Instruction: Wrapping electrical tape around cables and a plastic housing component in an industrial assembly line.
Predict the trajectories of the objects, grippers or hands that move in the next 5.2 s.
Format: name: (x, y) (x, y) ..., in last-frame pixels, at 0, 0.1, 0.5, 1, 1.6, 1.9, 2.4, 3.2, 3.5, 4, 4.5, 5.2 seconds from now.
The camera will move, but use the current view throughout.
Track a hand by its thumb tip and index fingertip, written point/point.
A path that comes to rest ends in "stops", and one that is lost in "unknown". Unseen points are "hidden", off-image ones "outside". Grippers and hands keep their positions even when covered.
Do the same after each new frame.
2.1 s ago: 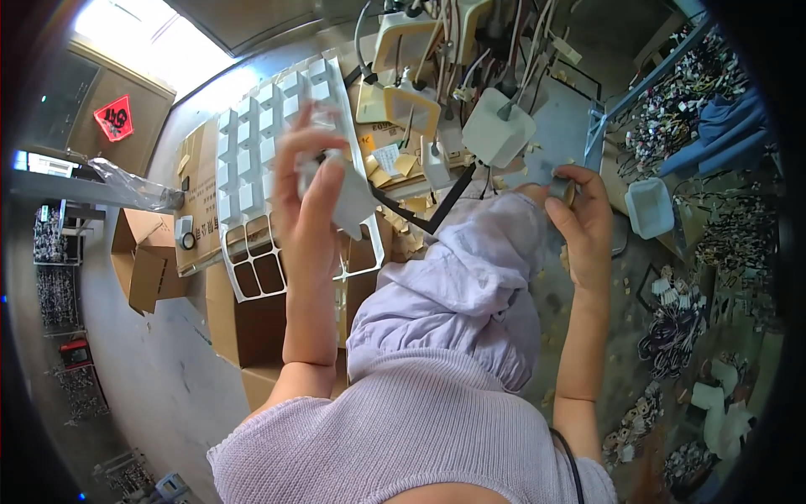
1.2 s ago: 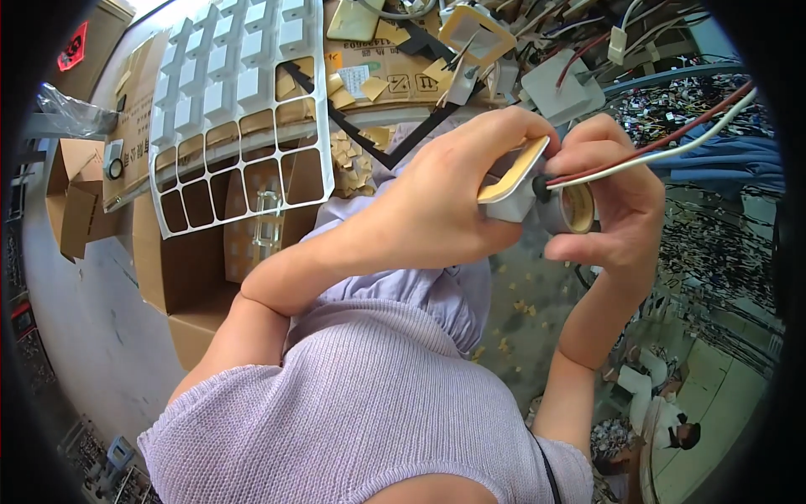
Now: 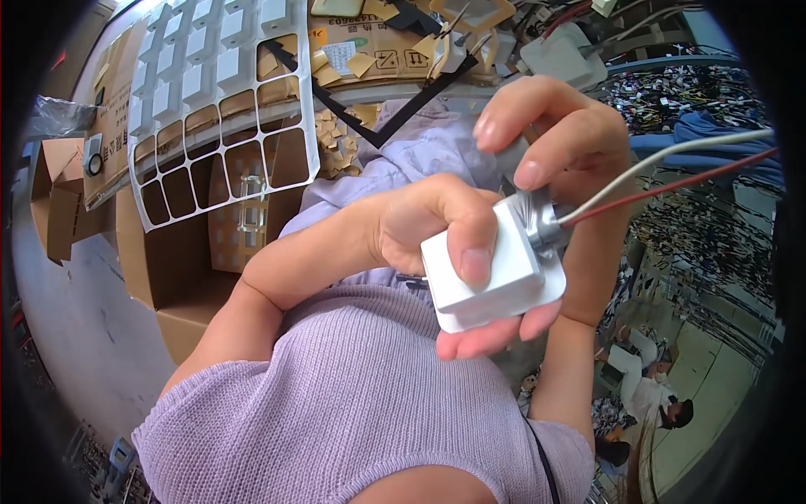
gray electrical tape roll: (534, 189) (533, 156) (579, 160) (519, 148) (580, 167) (523, 140) (547, 151) (557, 133) (532, 110) hidden hidden (606, 261)
white plastic housing with wires: (491, 265) (490, 248) (503, 167) (503, 224) (504, 175) (492, 145) (499, 204) (496, 177) (492, 145) (500, 163) (501, 272) hidden
left hand: (469, 263)/(531, 344) (470, 252)/(533, 317) (510, 209)/(531, 180) (502, 244)/(550, 271) (512, 214)/(540, 202) (524, 190)/(534, 148) (512, 240)/(540, 234) (538, 192)/(544, 169) (533, 155)/(541, 133) (509, 184)/(522, 168) (515, 326)/(521, 309) (434, 26)/outside
right hand: (552, 221)/(538, 192) (543, 201)/(531, 187) (566, 181)/(548, 147) (619, 203)/(577, 70) (577, 224)/(549, 160) (537, 174)/(560, 85) (521, 199)/(526, 140) (529, 149)/(555, 125) (553, 200)/(561, 153) (550, 179)/(561, 181) (582, 355)/(559, 319) (646, 283)/(579, 271)

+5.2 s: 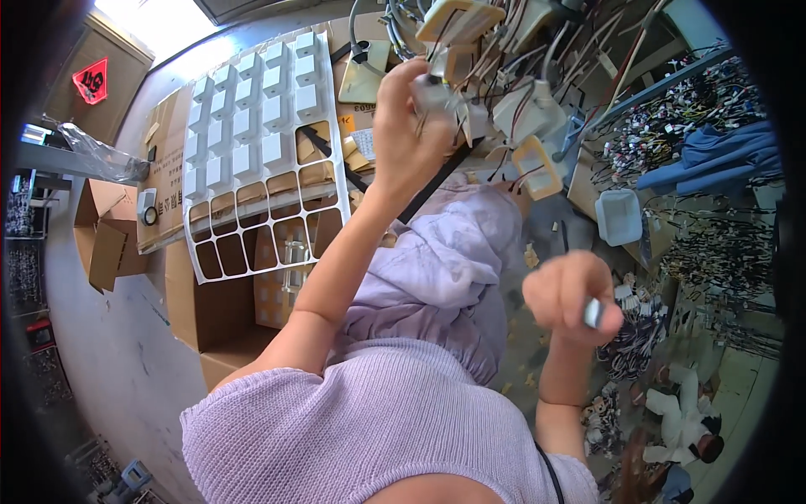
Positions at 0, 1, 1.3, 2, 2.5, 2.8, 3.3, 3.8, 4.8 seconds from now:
gray electrical tape roll: (592, 312) (538, 249) (522, 241) (536, 259) (559, 232) (534, 258) (520, 274) (534, 247) (529, 203)
white plastic housing with wires: (435, 101) (499, 229) (493, 203) (494, 313) (501, 257) (498, 221) (486, 317) (498, 225) (506, 258)
left hand: (442, 114)/(426, 72) (494, 263)/(516, 192) (502, 235)/(502, 176) (457, 319)/(525, 370) (494, 301)/(535, 285) (502, 253)/(506, 208) (456, 327)/(518, 367) (505, 258)/(500, 206) (524, 281)/(524, 234)
right hand: (629, 327)/(570, 323) (522, 294)/(527, 214) (525, 275)/(513, 201) (545, 300)/(509, 260) (545, 257)/(527, 244) (527, 280)/(533, 217) (534, 339)/(487, 258) (531, 267)/(528, 230) (517, 231)/(548, 187)

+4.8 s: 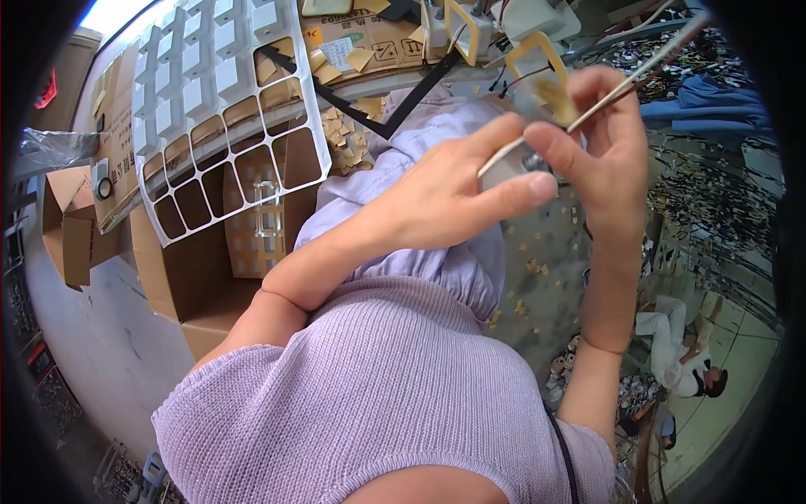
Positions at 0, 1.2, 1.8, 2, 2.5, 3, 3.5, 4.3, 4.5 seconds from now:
gray electrical tape roll: (544, 101) hidden hidden hidden (599, 196) (550, 183) (577, 169) (616, 150) (584, 109)
white plastic housing with wires: (509, 169) (457, 236) (576, 160) hidden hidden hidden hidden hidden hidden
white plastic housing with wires: hidden hidden (456, 11) (426, 22) outside hidden hidden hidden hidden
white plastic housing with wires: hidden hidden hidden hidden hidden outside (514, 50) (492, 89) (495, 97)
left hand: (541, 191)/(531, 141) (499, 288)/(499, 277) (481, 108)/(498, 70) (436, 47)/(417, 4) (391, 4)/outside outside (527, 111)/(531, 68) (503, 123)/(527, 52) (498, 123)/(524, 56)
right hand: (533, 131)/(563, 86) (549, 289)/(537, 283) (716, 304)/(695, 324) (686, 251)/(672, 268) (640, 204)/(574, 202) (557, 189)/(526, 188) (587, 135)/(561, 124) (610, 163)/(610, 128) (567, 127)/(582, 77)

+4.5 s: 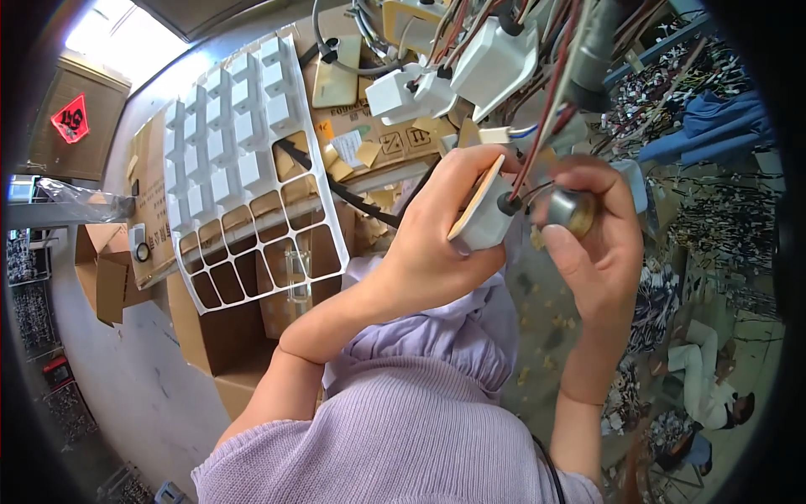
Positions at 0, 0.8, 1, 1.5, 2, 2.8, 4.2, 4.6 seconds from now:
gray electrical tape roll: (568, 212) (561, 288) (522, 305) (526, 264) (512, 255) (489, 247) (524, 225) (567, 261)
white plastic housing with wires: (485, 208) (518, 249) (515, 224) (494, 342) (507, 324) (490, 195) (518, 255) (485, 247)
left hand: (490, 231)/(510, 162) (513, 281)/(532, 211) (514, 241)/(514, 178) (424, 364)/(515, 412) (452, 350)/(534, 386) (502, 230)/(485, 172) (517, 287)/(524, 241) (483, 308)/(515, 267)
right hand: (552, 234)/(567, 177) (562, 335)/(544, 251) (512, 353)/(539, 202) (550, 336)/(493, 256) (539, 307)/(531, 296) (527, 329)/(523, 232) (526, 244)/(537, 204) (522, 299)/(542, 248)

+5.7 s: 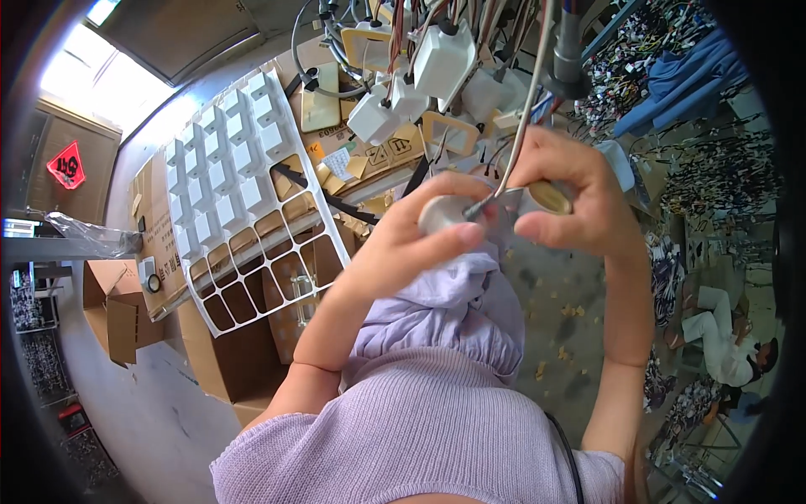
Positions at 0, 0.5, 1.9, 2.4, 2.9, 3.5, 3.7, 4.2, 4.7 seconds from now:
gray electrical tape roll: (547, 202) (520, 164) hidden (539, 287) (526, 220) (501, 220) (510, 233) (469, 234) (502, 246)
white plastic housing with wires: (447, 217) (447, 200) (465, 145) hidden hidden hidden hidden hidden hidden
white plastic housing with wires: hidden hidden (377, 107) (304, 234) (452, 222) (465, 227) (473, 236) (455, 201) (481, 316)
left hand: (480, 240)/(485, 201) (484, 196)/(480, 185) (395, 128)/(360, 80) (351, 237)/(278, 211) (488, 258)/(472, 185) (471, 251)/(473, 188) (477, 258)/(484, 195) (473, 216)/(455, 163) (448, 328)/(534, 353)
right hand: (520, 232)/(517, 193) (480, 193)/(486, 153) (640, 229)/(609, 267) (597, 286)/(518, 302) (525, 240)/(519, 181) (487, 253)/(495, 198) (502, 259)/(493, 207) (480, 282)/(484, 179) (529, 291)/(473, 254)

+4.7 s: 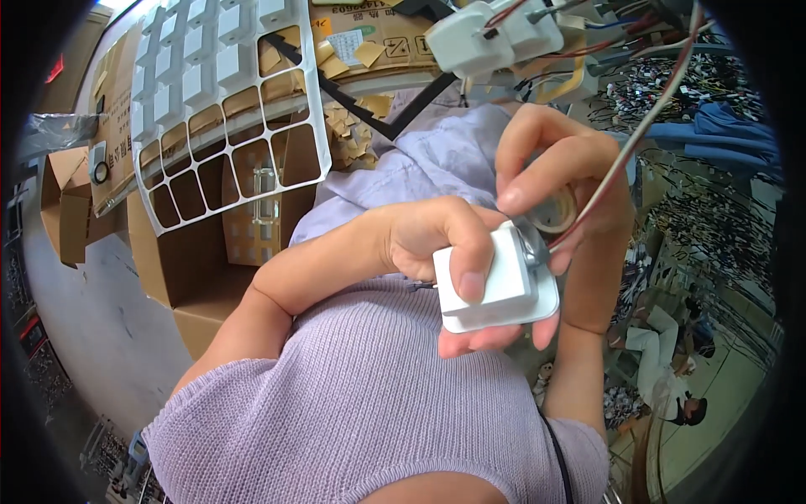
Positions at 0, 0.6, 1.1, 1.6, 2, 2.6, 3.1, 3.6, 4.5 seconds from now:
gray electrical tape roll: (549, 207) (557, 179) (494, 153) (546, 225) (511, 185) (558, 197) (514, 155) (515, 154) hidden
white plastic housing with wires: (494, 280) (490, 204) (485, 217) (487, 300) (478, 180) (485, 224) (490, 208) (471, 200) (454, 203)
left hand: (457, 289)/(535, 337) (497, 245)/(521, 226) (487, 240)/(532, 218) (453, 304)/(524, 362) (498, 219)/(507, 172) (480, 276)/(530, 246) (514, 237)/(520, 210) (508, 211)/(518, 193) (493, 233)/(488, 228)
right hand: (560, 271)/(512, 203) (540, 206)/(522, 181) (556, 239)/(555, 125) (546, 288)/(512, 223) (533, 250)/(516, 173) (539, 245)/(532, 189) (504, 171)/(512, 147) (494, 180)/(526, 138) (502, 238)/(521, 213)

